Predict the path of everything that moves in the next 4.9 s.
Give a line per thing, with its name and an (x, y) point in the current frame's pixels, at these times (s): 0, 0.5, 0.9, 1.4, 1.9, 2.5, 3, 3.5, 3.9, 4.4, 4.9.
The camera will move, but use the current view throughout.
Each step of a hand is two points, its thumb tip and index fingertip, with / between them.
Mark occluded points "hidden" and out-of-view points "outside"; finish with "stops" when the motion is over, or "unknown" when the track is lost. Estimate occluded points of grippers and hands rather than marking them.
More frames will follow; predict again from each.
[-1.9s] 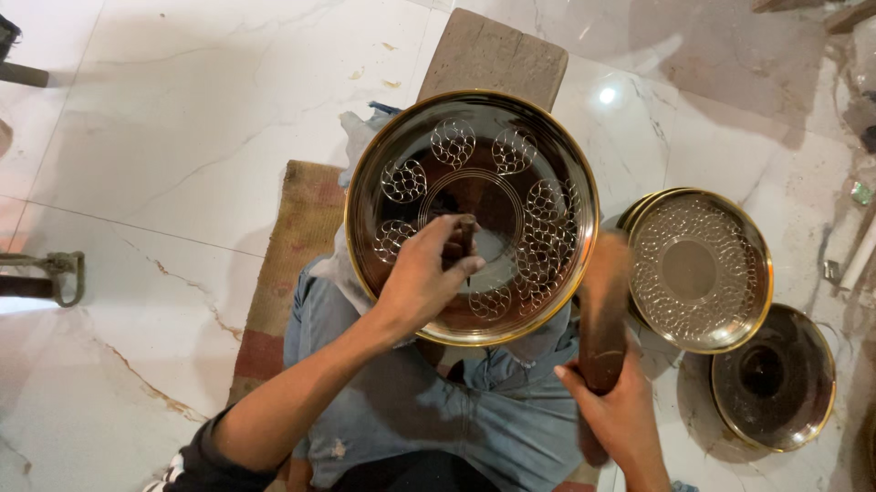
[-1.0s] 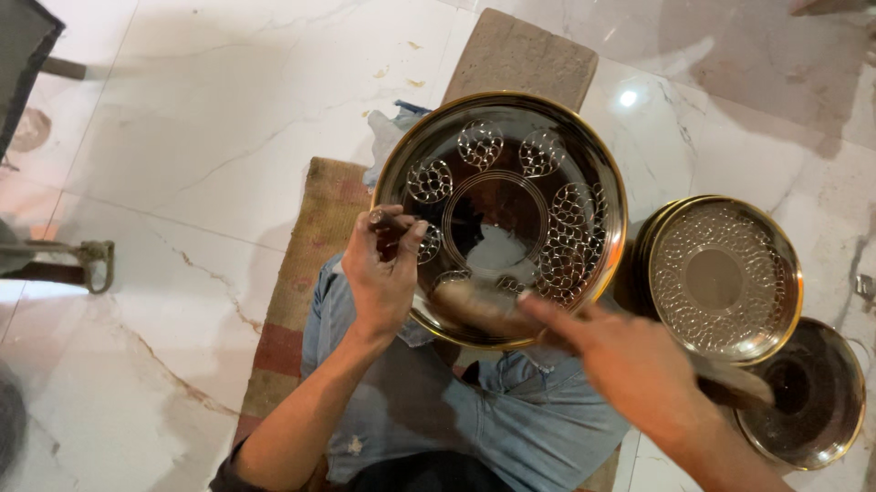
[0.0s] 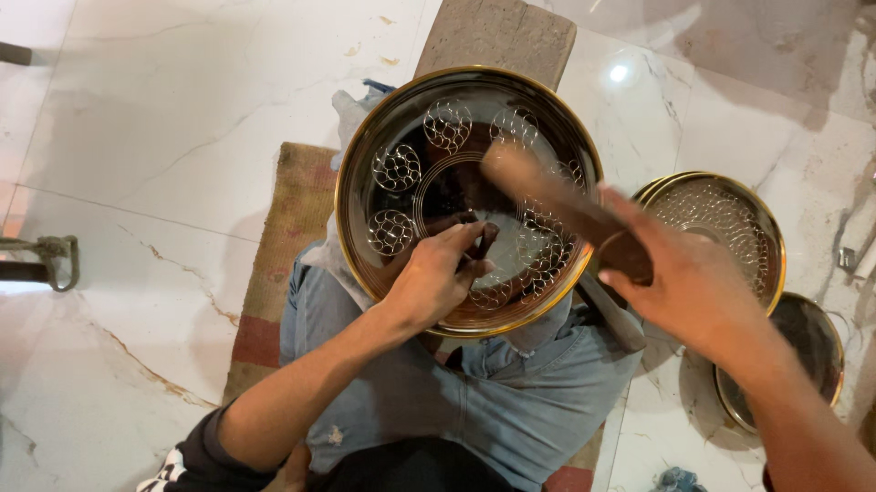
wooden mallet stick: (609, 235) (629, 280) (612, 293) (620, 327) (593, 352) (622, 318) (662, 316) (661, 338) (644, 344) (621, 213) (650, 231)
small metal chisel: (482, 243) (491, 252) (502, 262) (507, 272) (506, 272) (439, 210) (542, 234) (551, 261) (545, 257) (481, 218) (510, 226)
left hand: (489, 266)/(488, 230) (491, 276)/(495, 249) (490, 284)/(516, 256) (494, 304)/(522, 272) (497, 292)/(535, 273) (458, 231)/(448, 189) (527, 256)/(562, 227) (526, 276)/(576, 265) (522, 273)/(564, 254) (486, 238)/(486, 207) (509, 251)/(521, 215)
right hand: (603, 279)/(607, 191) (630, 315)/(602, 234) (614, 332)/(624, 264) (597, 363)/(632, 295) (572, 394)/(617, 337) (569, 330)/(642, 301) (618, 339)/(696, 291) (608, 346)/(650, 325) (593, 351)/(653, 321) (621, 252)/(612, 155) (604, 271)/(675, 183)

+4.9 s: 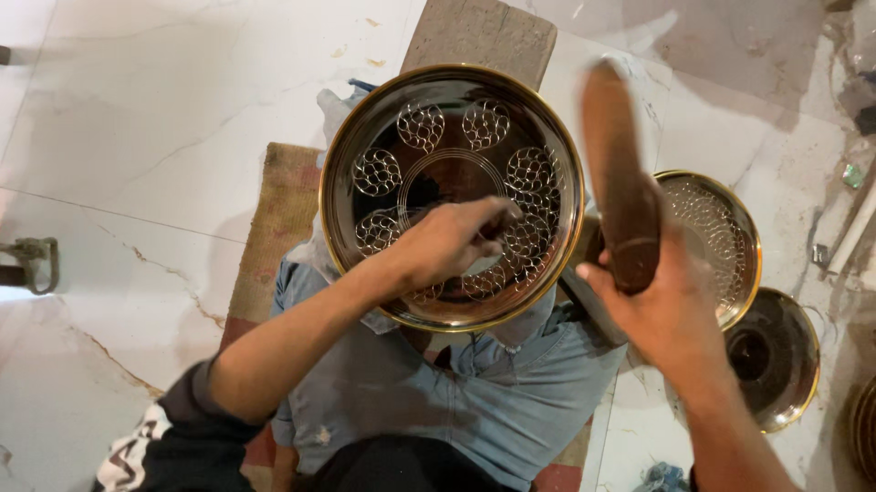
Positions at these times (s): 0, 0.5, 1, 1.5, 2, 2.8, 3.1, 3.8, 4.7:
wooden mallet stick: (630, 225) (635, 279) (581, 368) (614, 287) (575, 208) (615, 321) (653, 239) (607, 217) (620, 279)
small metal chisel: (495, 224) (518, 236) (527, 284) (505, 240) (446, 227) (388, 213) (452, 227) (481, 224) (423, 208)
left hand: (495, 248)/(506, 213) (503, 256)/(537, 228) (497, 294)/(537, 290) (490, 256)/(526, 233) (461, 242)/(448, 225) (407, 212)/(389, 191) (475, 242)/(468, 204) (494, 242)/(487, 203) (446, 211)/(431, 187)
right hand: (587, 266)/(652, 179) (602, 309)/(640, 273) (542, 389)/(601, 353) (603, 318)/(645, 268) (608, 259)/(547, 178) (609, 352)/(558, 276) (607, 272)/(662, 192) (629, 252)/(615, 154) (633, 318)/(581, 235)

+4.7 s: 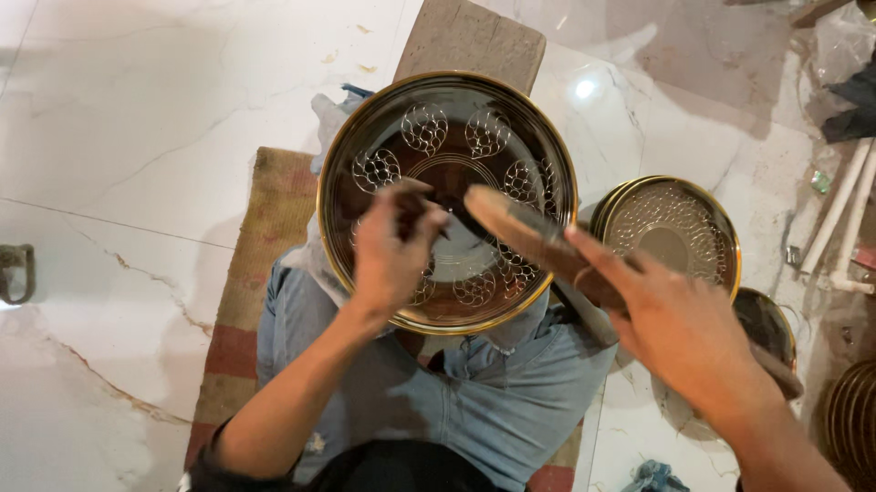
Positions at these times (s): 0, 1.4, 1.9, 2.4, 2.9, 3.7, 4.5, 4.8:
wooden mallet stick: (609, 280) (636, 275) (599, 363) (613, 268) (579, 229) (598, 309) (587, 306) (581, 230)
small metal chisel: (416, 212) (504, 242) (516, 279) (461, 234) (438, 235) (506, 261) (492, 257) (456, 240)
left hand: (439, 215)/(424, 191) (480, 264)/(517, 236) (489, 293)/(532, 284) (457, 254)/(472, 224) (461, 249)/(453, 217) (493, 281)/(525, 257) (479, 273)/(501, 253) (460, 262)/(461, 234)
right hand: (622, 318)/(571, 238) (595, 315)/(623, 270) (551, 382)/(602, 343) (606, 284)/(589, 202) (596, 264)/(558, 174) (585, 349)/(610, 294) (585, 344)/(605, 272) (589, 275)/(562, 186)

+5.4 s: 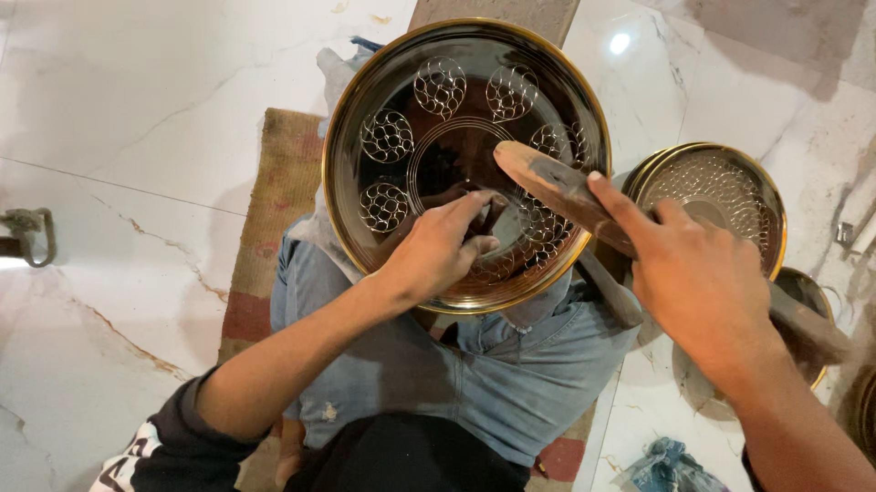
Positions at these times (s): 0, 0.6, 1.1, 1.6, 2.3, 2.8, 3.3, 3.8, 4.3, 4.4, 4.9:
wooden mallet stick: (650, 246) (660, 262) (602, 366) (656, 302) (561, 245) (646, 290) (646, 234) (606, 365) (612, 340) (629, 314) (629, 230)
small metal chisel: (489, 215) (514, 228) (536, 283) (522, 248) (437, 235) (494, 223) (509, 231) (537, 287) (530, 266) (516, 250) (447, 238)
large dark gold-rimmed plate with leaf engravings: (465, 167) (471, 166) (475, 169) (479, 168) (474, 167) (468, 164) (472, 166) (477, 171) (482, 171) (483, 170) (473, 171)
left hand: (494, 242)/(493, 196) (503, 256)/(526, 216) (506, 296)/(556, 289) (497, 263)/(539, 243) (461, 234)/(448, 209) (502, 250)/(505, 201) (494, 252)/(522, 219) (509, 303)/(561, 292) (508, 284)/(549, 265) (497, 271)/(535, 247) (458, 256)/(447, 230)
right hand: (653, 263)/(606, 180) (619, 292)/(656, 248) (561, 382)/(616, 349) (606, 332)/(647, 303) (553, 282)/(558, 192) (594, 309)/(647, 279) (629, 283)/(657, 199) (570, 387)/(617, 352) (573, 367)/(601, 354) (590, 338)/(621, 315) (608, 254)/(548, 172)

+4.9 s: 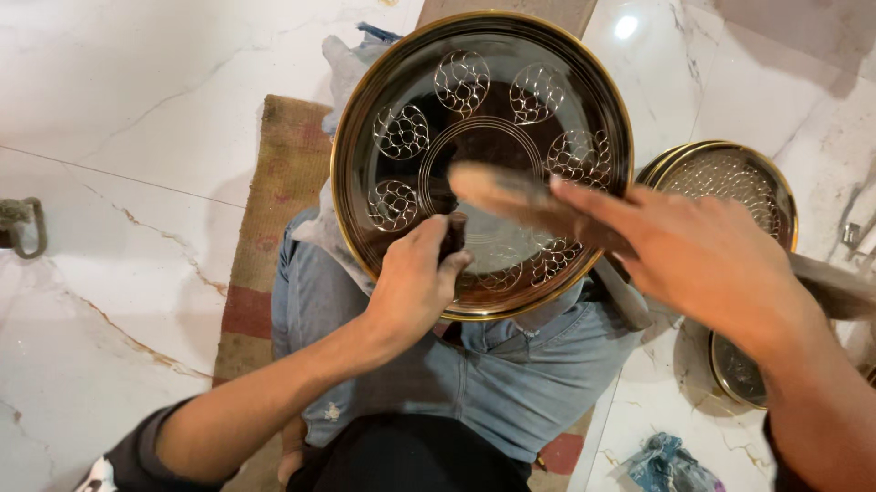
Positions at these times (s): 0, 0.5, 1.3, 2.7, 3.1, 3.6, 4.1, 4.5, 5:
wooden mallet stick: (643, 235) (641, 220) (600, 361) (615, 234) (601, 211) (599, 324) (645, 195) (623, 270) (613, 299)
small metal chisel: (453, 236) (512, 243) (541, 290) (459, 233) (417, 250) (294, 245) (405, 218) (415, 194) (470, 231)
left hand: (464, 255)/(454, 228) (508, 266)/(527, 228) (513, 313)/(557, 292) (465, 256)/(459, 233) (416, 274)/(415, 243) (314, 238)/(299, 224) (434, 219)/(410, 200) (443, 206)/(433, 174) (470, 256)/(483, 214)
right hand: (620, 258)/(561, 172) (625, 255)/(664, 180) (573, 377)/(602, 359) (617, 261)/(573, 182) (610, 234)/(515, 168) (589, 342)/(542, 260) (604, 226)/(690, 156) (572, 285)/(616, 267) (577, 322)/(623, 275)

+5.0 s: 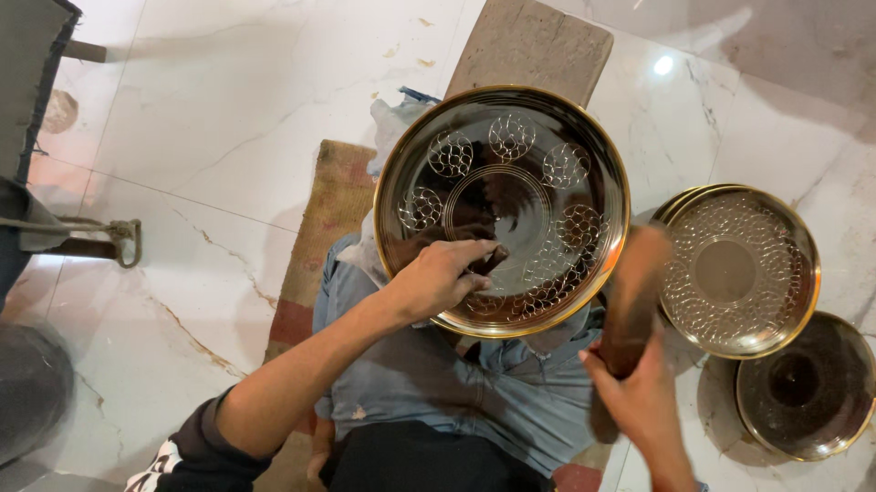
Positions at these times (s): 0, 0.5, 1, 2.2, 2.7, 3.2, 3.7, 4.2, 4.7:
wooden mallet stick: (626, 331) (604, 256) (558, 242) (594, 345) (619, 372) (603, 183) (592, 260) (614, 358) (602, 366)
small metal chisel: (489, 260) (477, 261) (433, 272) (513, 294) (470, 242) (434, 265) (465, 262) (513, 294) (491, 262)
left hand: (487, 283)/(501, 245) (474, 281)/(485, 251) (454, 281)/(438, 263) (497, 307)/(529, 287) (488, 265)/(483, 230) (453, 271)/(438, 248) (471, 285)/(474, 256) (493, 317)/(509, 304) (487, 291)/(508, 252)
right hand: (591, 352)/(635, 308) (597, 300)/(597, 222) (571, 255)/(491, 200) (588, 368)/(618, 314) (576, 391)/(650, 345) (556, 236)/(615, 136) (593, 287)/(569, 216) (573, 391)/(611, 334) (566, 384)/(621, 341)

